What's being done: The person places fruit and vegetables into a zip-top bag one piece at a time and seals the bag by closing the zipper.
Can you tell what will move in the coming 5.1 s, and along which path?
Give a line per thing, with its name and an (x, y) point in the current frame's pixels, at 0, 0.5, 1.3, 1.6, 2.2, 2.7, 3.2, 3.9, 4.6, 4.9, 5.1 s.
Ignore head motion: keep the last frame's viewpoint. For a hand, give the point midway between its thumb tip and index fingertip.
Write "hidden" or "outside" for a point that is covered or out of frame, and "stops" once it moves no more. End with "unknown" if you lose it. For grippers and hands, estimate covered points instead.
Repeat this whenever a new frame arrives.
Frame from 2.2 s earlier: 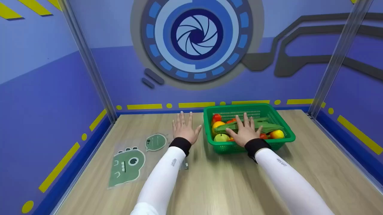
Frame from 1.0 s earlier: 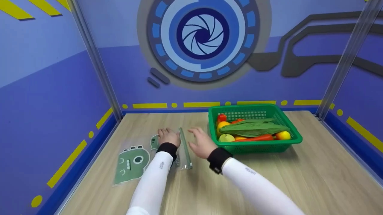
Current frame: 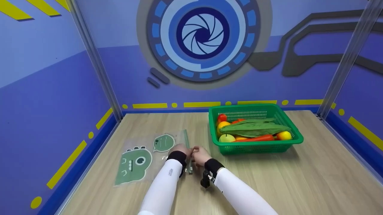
clear zip-top bag with green dinosaur print: (153, 158) (153, 157) (158, 158) (159, 157) (161, 154) (170, 151) (165, 153) stops
left hand: (192, 154) (190, 155) (191, 149) (192, 149) (180, 129) (177, 129) (183, 131) (186, 131) stops
right hand: (195, 154) (195, 154) (194, 148) (195, 152) (197, 151) (198, 153) (193, 148) (206, 130) (247, 123) (244, 129) (239, 137)

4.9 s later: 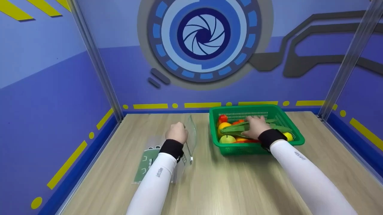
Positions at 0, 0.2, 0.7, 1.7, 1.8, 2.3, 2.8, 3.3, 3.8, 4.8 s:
green plastic basket: (256, 130) (256, 130) (256, 130) (255, 145) stops
leafy green vegetable: (248, 130) (248, 130) (248, 130) (248, 130) (248, 130) (247, 146) (246, 145) (247, 144) (247, 142) (219, 135)
left hand: (187, 131) (188, 131) (187, 131) (188, 133) (188, 134) (188, 134) (189, 133) (189, 133) (189, 134) (199, 132)
right hand: (244, 130) (240, 139) (239, 151) (235, 170) (235, 170) (242, 143) (247, 146) (252, 147) (254, 145) (222, 137)

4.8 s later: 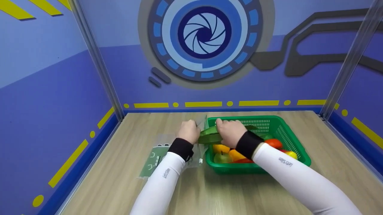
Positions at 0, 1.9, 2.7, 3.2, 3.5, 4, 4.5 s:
clear zip-top bag with green dinosaur print: (171, 152) (191, 131) (183, 143) stops
leafy green vegetable: (218, 134) hidden hidden (166, 148) stops
left hand: (199, 132) (222, 127) (205, 120) (199, 119) (198, 120) stops

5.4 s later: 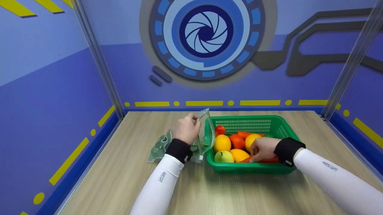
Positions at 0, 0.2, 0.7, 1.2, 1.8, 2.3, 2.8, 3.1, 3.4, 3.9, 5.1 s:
long orange carrot: (261, 159) (254, 156) (241, 136) (222, 132) hidden hidden hidden hidden hidden hidden hidden
right hand: (253, 162) (251, 157) (244, 138) (220, 135) (203, 135) (200, 137) (204, 137) (211, 133) (228, 126) (245, 131) (250, 141)

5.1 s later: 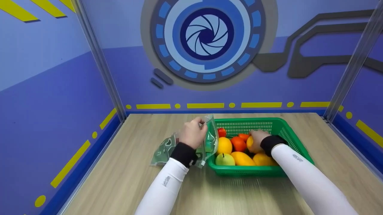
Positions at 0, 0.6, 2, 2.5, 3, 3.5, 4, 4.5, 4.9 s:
clear zip-top bag with green dinosaur print: (184, 146) (183, 146) (184, 145) (182, 144) (186, 143) (180, 131) (172, 136) (177, 146) (179, 149)
leafy green vegetable: (169, 150) (168, 150) hidden hidden hidden (180, 144) (173, 146) (182, 157) (187, 160)
round yellow-orange fruit: (253, 143) (246, 125) hidden (175, 136) (176, 134) (176, 133) hidden hidden hidden
left hand: (208, 126) (207, 125) (208, 124) (203, 120) (196, 114) (171, 101) (157, 94) (184, 109) (193, 116)
right hand: (252, 143) (245, 126) unknown

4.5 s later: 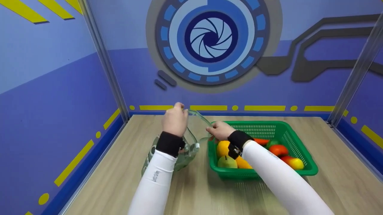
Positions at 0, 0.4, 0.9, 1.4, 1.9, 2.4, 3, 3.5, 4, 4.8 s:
leafy green vegetable: (184, 159) (189, 162) (190, 164) (190, 166) (191, 165) (191, 166) (191, 166) hidden hidden (193, 165)
red tomato: (241, 146) (241, 146) (241, 146) (240, 147) (239, 145) (240, 132) (210, 135) (194, 137) (174, 141) (174, 142)
left hand: (187, 111) (196, 118) (198, 121) (199, 122) stops
right hand: (211, 135) (220, 135) (234, 134) (235, 148) (237, 148) (237, 132) (207, 133) unknown

